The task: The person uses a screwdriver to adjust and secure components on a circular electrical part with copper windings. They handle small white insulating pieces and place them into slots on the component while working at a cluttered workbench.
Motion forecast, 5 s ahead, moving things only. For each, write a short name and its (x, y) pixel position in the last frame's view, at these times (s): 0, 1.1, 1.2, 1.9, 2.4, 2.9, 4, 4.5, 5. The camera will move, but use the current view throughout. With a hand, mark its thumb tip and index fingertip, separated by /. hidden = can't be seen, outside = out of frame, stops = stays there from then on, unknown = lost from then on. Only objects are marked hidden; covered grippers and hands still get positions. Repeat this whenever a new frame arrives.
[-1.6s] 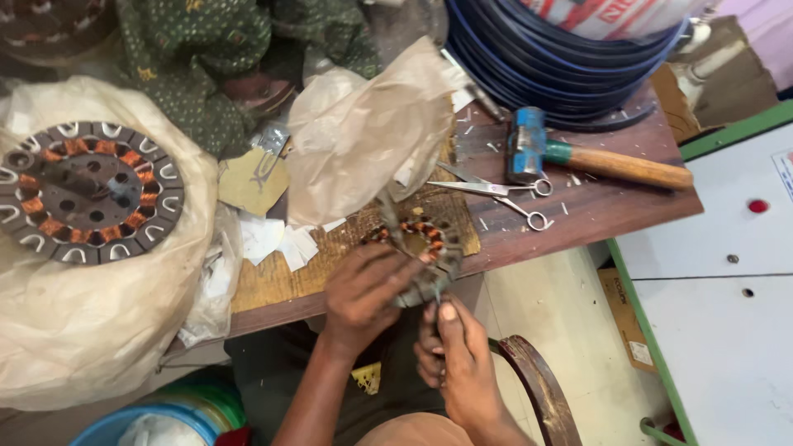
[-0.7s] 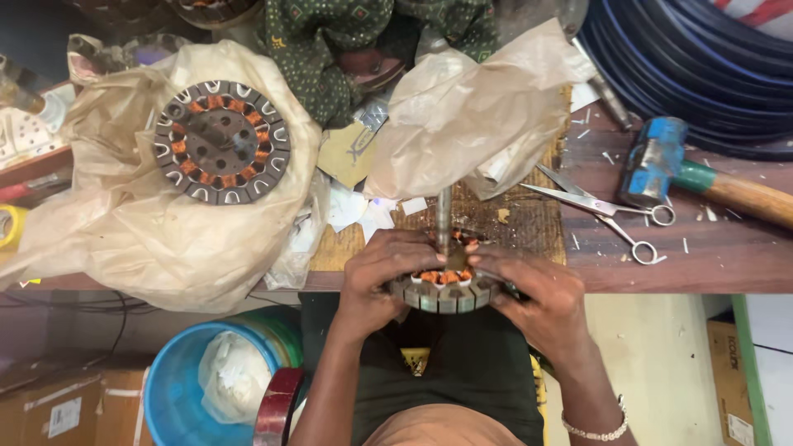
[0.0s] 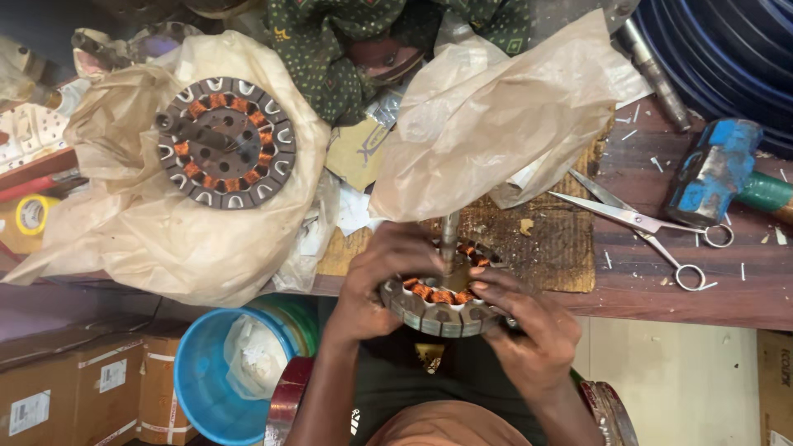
copper-wound stator with shaft: (446, 295) (484, 262) (474, 259) (459, 250) (465, 247) (461, 246) (461, 246) (453, 247) (433, 237)
green-handled screwdriver: hidden (618, 330) (589, 327) (641, 323) (588, 298) (559, 296) (681, 354) (576, 156) (461, 120)
left hand: (428, 307)/(434, 270) (483, 289)/(465, 202) (477, 277)/(449, 195) (459, 275)/(475, 228) (462, 271)/(462, 196) (460, 275)/(456, 167) (469, 276)/(420, 184) (451, 275)/(448, 221) (432, 262)/(436, 204)
right hand: (471, 313)/(482, 283) (617, 325)/(627, 268) (581, 339)/(581, 283) (624, 318)/(759, 281) (580, 292)/(634, 292) (530, 283)/(590, 261) (641, 333)/outside (570, 142)/(660, 101) (430, 115)/(477, 48)

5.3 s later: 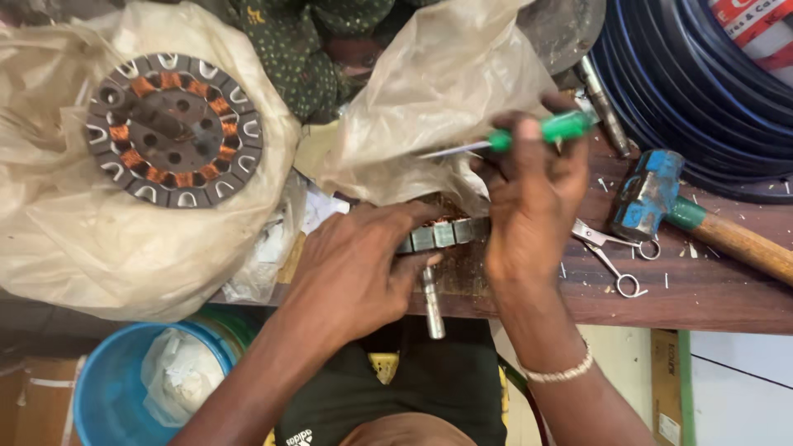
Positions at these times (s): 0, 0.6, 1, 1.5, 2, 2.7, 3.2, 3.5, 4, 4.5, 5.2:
copper-wound stator with shaft: (439, 234) (454, 215) (461, 212) (462, 212) (465, 211) (464, 212) (464, 212) (467, 212) (466, 209) (464, 214) (431, 222)
green-handled screwdriver: (518, 136) (570, 285) (575, 277) (565, 276) (559, 287) (557, 283) (556, 282) (573, 255) (566, 226) (547, 244) (605, 166)
left hand: (431, 260)/(436, 213) (445, 242)/(444, 197) (451, 242)/(444, 192) (455, 242)/(442, 196) (454, 242)/(442, 197) (456, 241)/(438, 202) (456, 242)/(439, 202) (458, 244)/(438, 206) (460, 239)/(436, 204) (455, 245)/(432, 215) (421, 251)/(426, 182)
right hand: (521, 126)/(545, 97) (554, 285)/(618, 269) (556, 266)/(614, 271) (542, 261)/(609, 273) (534, 269)/(596, 284) (529, 268)/(596, 284) (528, 260)/(595, 273) (542, 235)/(607, 238) (515, 216)/(590, 200) (490, 234)/(574, 211) (618, 157)/(634, 136)

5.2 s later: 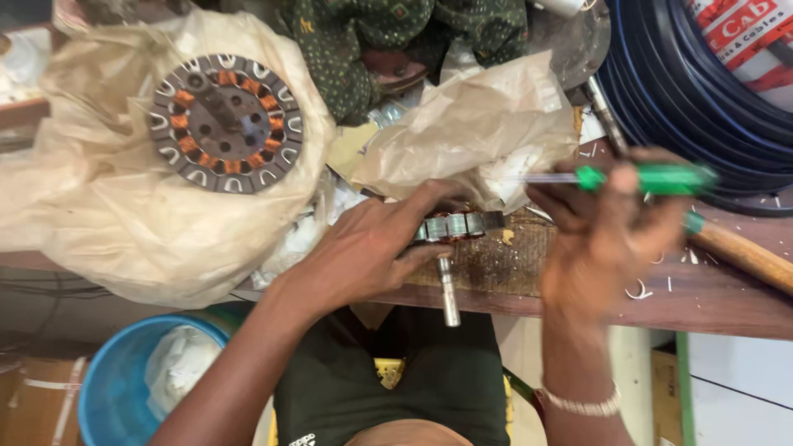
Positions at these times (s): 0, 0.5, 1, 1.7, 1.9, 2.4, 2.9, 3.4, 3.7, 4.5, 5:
copper-wound stator with shaft: (454, 227) (453, 219) (463, 229) (432, 281) (432, 277) (422, 249) (436, 235) (447, 265) (448, 267) (468, 275) (460, 273)
green-handled screwdriver: (613, 178) (528, 118) (545, 135) (568, 254) (590, 270) (533, 351) (469, 306) (464, 291) (463, 289) (478, 322) (549, 364)
left hand: (443, 252)/(450, 190) (453, 248)/(455, 194) (451, 257)/(462, 207) (388, 317)/(417, 282) (424, 317)/(418, 280) (429, 257)/(400, 235) (427, 260)/(422, 218) (419, 286)/(441, 251) (424, 289)/(442, 258) (427, 291)/(459, 260) (436, 295)/(457, 263)
right hand: (626, 169)/(638, 154) (527, 103)/(537, 99) (553, 122)/(560, 117) (571, 263)/(593, 240) (574, 274)/(586, 253) (532, 310)/(540, 289) (474, 312)/(466, 283) (468, 305)/(454, 288) (465, 305)/(454, 291) (480, 307)/(469, 289) (560, 307)/(537, 292)

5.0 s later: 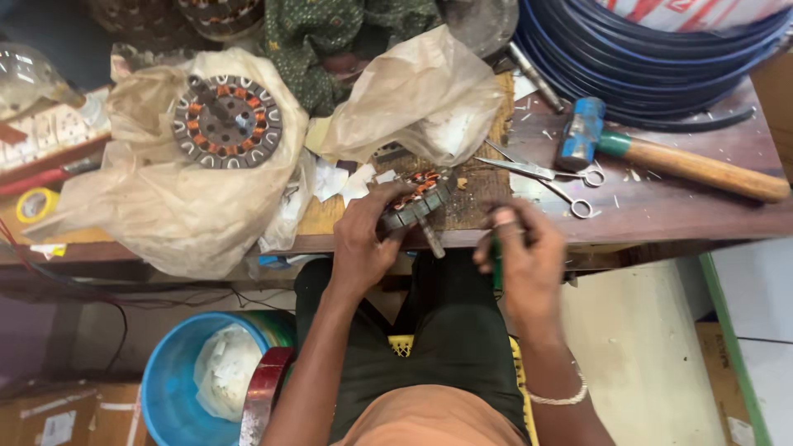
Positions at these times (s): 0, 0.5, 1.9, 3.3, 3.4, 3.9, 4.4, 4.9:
copper-wound stator with shaft: (415, 202) (420, 204) (432, 164) (439, 159) (438, 161) (422, 143) (429, 158) (427, 150)
green-handled screwdriver: (497, 258) (436, 228) hidden hidden (552, 161) stops
small white insulating piece: hidden hidden hidden hidden hidden hidden (511, 133) (452, 177)
left hand: (404, 228)/(405, 189) (408, 228)/(405, 198) (427, 197)/(419, 154) (425, 198)/(419, 151) (423, 199)/(422, 153) (411, 168)/(409, 126) (423, 177)/(427, 128) (427, 172)/(423, 131)
right hand: (501, 212)/(485, 208) (437, 232)/(430, 228) (444, 193)/(457, 175) (555, 95)/(559, 85) (564, 72)/(574, 47) (501, 144)/(503, 117) (516, 136)/(520, 127) (456, 173)/(461, 173)

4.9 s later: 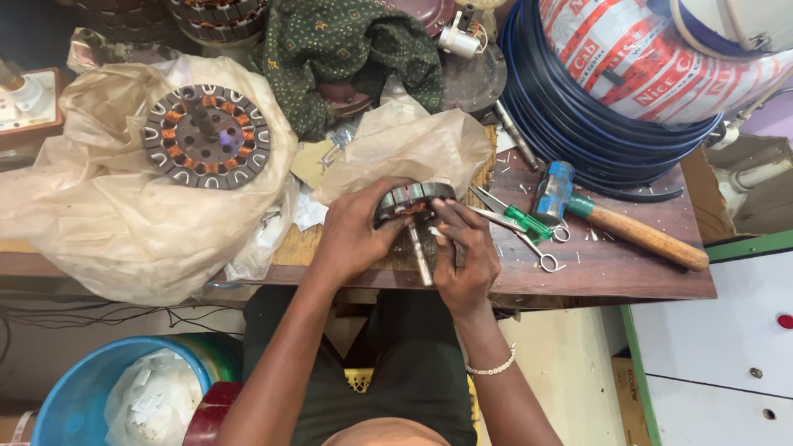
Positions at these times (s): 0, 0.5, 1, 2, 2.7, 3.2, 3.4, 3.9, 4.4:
copper-wound stator with shaft: (413, 201) (414, 202) (408, 208) (408, 204) (420, 200) (429, 201) (435, 203) stops
small white insulating piece: (435, 230) (432, 232) (422, 245) (418, 246) (432, 211) (436, 211) (439, 214) hidden hidden
left hand: (409, 222)/(410, 182) (413, 223)/(414, 178) (397, 224)/(409, 188) (399, 217)/(399, 194) (410, 219)/(403, 192) (414, 222)/(403, 204) (409, 218)/(413, 193) (411, 225)/(420, 200) (420, 224)/(417, 198)
right hand: (438, 227)/(445, 228) (439, 229)/(445, 229) (424, 239)/(437, 238) (418, 238)/(431, 235) (441, 208)/(448, 207) (448, 213)/(449, 206) (453, 214)/(454, 209) (449, 225)/(450, 218) (446, 225)/(445, 214)

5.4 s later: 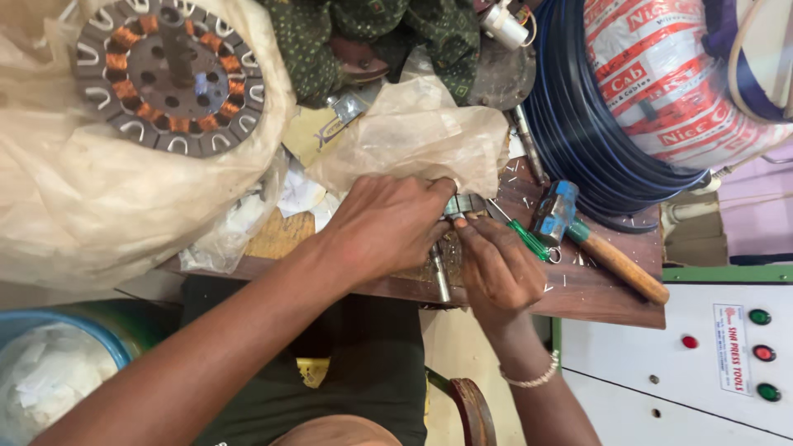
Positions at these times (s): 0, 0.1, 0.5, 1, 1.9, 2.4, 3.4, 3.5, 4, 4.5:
copper-wound stator with shaft: (461, 206) (457, 207) (456, 211) (452, 249) (425, 256) (423, 254) (439, 204) (435, 196) (431, 196) (427, 200)
left hand: (437, 227)/(435, 199) (436, 228)/(434, 198) (419, 224)/(433, 201) (412, 249)/(430, 226) (416, 288)/(418, 232) (407, 285)/(415, 241) (440, 220)/(449, 176) (439, 211)/(443, 172) (441, 207)/(438, 166) (436, 214)/(440, 170)
right hand: (463, 221)/(465, 219) (463, 230)/(463, 222) (463, 231)/(457, 223) (450, 256)/(476, 261) (426, 271)/(447, 233) (427, 268)/(443, 240) (455, 218)/(479, 205) (462, 225)/(468, 204) (467, 234)/(460, 197) (475, 243)/(457, 208)

